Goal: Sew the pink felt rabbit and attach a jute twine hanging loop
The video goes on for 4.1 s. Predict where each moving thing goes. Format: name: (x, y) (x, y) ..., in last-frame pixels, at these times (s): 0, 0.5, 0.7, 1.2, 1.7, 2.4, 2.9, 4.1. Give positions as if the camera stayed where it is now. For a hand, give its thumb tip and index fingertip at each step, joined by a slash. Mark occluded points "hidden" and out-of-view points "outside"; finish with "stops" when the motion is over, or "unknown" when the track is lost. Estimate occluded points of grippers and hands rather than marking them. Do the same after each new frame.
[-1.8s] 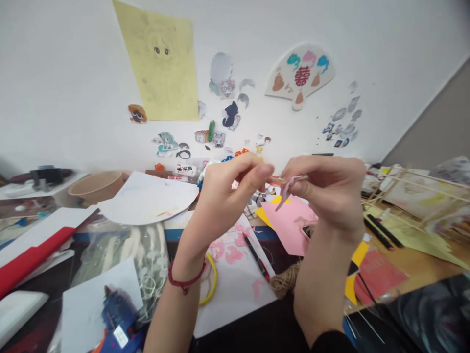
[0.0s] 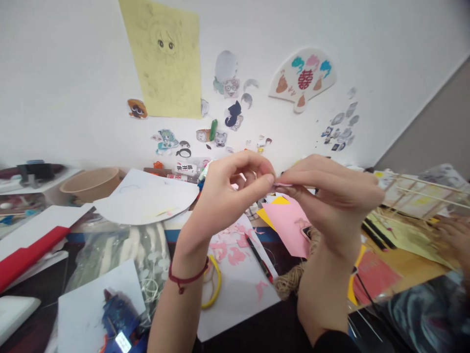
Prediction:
pink felt rabbit with twine loop: (285, 186) (278, 185) (275, 185) (280, 179) (274, 185) (275, 200) (272, 200) (282, 190)
left hand: (276, 179)/(273, 181) (262, 171)/(266, 175) (261, 153)/(266, 164) (270, 171)/(268, 172) (265, 176)/(268, 179) (271, 179)/(273, 185) (270, 174)/(270, 179) (273, 162)/(270, 170)
right hand: (280, 182)/(278, 189) (278, 180)/(266, 195) (276, 181)/(269, 193) (267, 179)/(269, 182) (279, 172)/(273, 173) (277, 181)/(277, 184) (271, 181)/(274, 176) (281, 177)/(279, 176)

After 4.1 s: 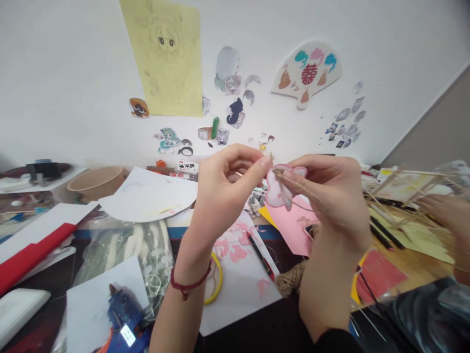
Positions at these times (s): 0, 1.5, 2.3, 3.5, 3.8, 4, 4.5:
pink felt rabbit with twine loop: (282, 187) (288, 190) (288, 204) (271, 169) (274, 172) (274, 175) (276, 177)
left hand: (274, 159)/(270, 167) (264, 155)/(263, 166) (284, 189)/(281, 178) (281, 155)/(247, 199) (272, 161)/(261, 164) (273, 173)/(274, 161) (269, 170)/(261, 189)
right hand: (282, 175)/(279, 174) (284, 176)/(288, 176) (280, 180)/(281, 187) (284, 173)/(267, 179) (290, 171)/(273, 177) stops

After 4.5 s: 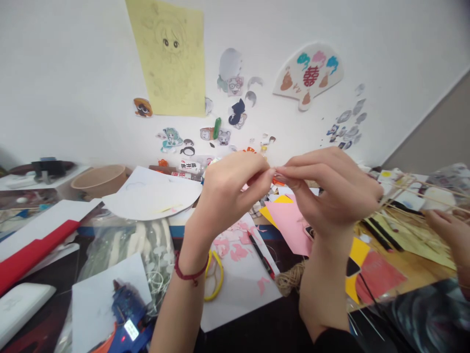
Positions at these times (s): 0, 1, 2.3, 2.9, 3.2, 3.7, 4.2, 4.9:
pink felt rabbit with twine loop: (278, 176) (268, 170) (312, 144) hidden hidden hidden (269, 181) (176, 286)
blue hot glue gun: (129, 314) (129, 314) (129, 314) (129, 314) (129, 314) (129, 314) (129, 314) (128, 325)
left hand: (271, 169)/(264, 187) (260, 149)/(264, 180) (277, 160)/(282, 169) (279, 163)/(280, 172) (270, 157)/(272, 170) (269, 162)/(266, 166) (270, 161)/(264, 171) outside/(81, 341)
right hand: (284, 171)/(277, 178) (274, 171)/(265, 175) (296, 172)/(294, 169) (283, 167)/(282, 158) (282, 166)/(277, 162) (276, 165)/(273, 165) (273, 165)/(269, 170) (165, 267)/(165, 265)

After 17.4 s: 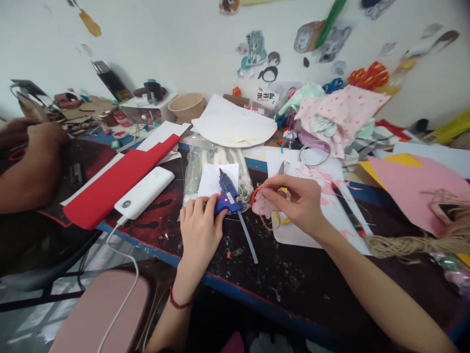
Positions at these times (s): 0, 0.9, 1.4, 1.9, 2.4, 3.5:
pink felt rabbit with twine loop: (264, 204) (271, 245) (269, 243) (269, 242) (269, 243) (270, 239)
left hand: (224, 209)/(217, 195) (236, 227)/(246, 221) (250, 233)/(254, 227) (249, 230)/(253, 224) (250, 232)/(256, 227) (213, 222)/(222, 228)
right hand: (263, 191)/(262, 191) (262, 235)/(261, 236) (261, 235)/(260, 236) (260, 235)/(259, 234) (259, 235)/(260, 235) (260, 227)/(259, 228)

